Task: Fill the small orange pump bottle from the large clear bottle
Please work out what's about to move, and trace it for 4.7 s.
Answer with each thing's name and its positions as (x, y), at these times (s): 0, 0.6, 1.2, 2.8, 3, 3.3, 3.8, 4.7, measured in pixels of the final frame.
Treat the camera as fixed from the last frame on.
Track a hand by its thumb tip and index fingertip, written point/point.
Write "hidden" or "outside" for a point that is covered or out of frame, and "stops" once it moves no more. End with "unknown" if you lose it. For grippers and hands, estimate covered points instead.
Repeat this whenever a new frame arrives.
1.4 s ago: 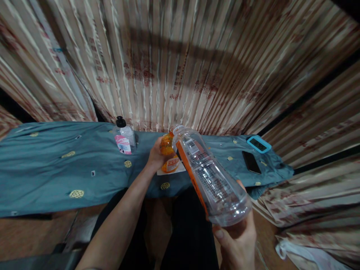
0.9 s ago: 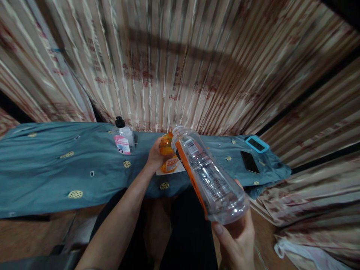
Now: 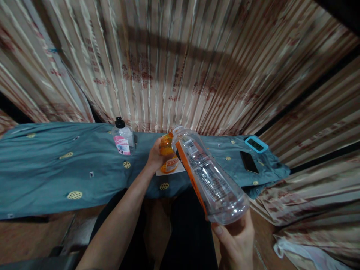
right hand: (209, 218)/(228, 186) (209, 218)/(227, 187) (208, 217)/(228, 185) (206, 222)/(231, 186) (205, 221)/(231, 186) (205, 222)/(229, 186) stops

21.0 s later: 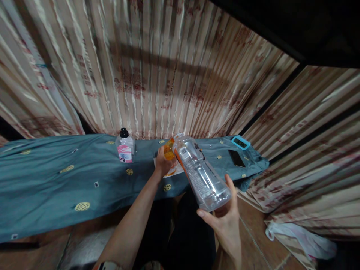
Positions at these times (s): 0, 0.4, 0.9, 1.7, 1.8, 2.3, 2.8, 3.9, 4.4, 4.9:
right hand: (196, 206)/(225, 176) (196, 205)/(224, 176) (196, 205)/(224, 176) (195, 207)/(219, 181) stops

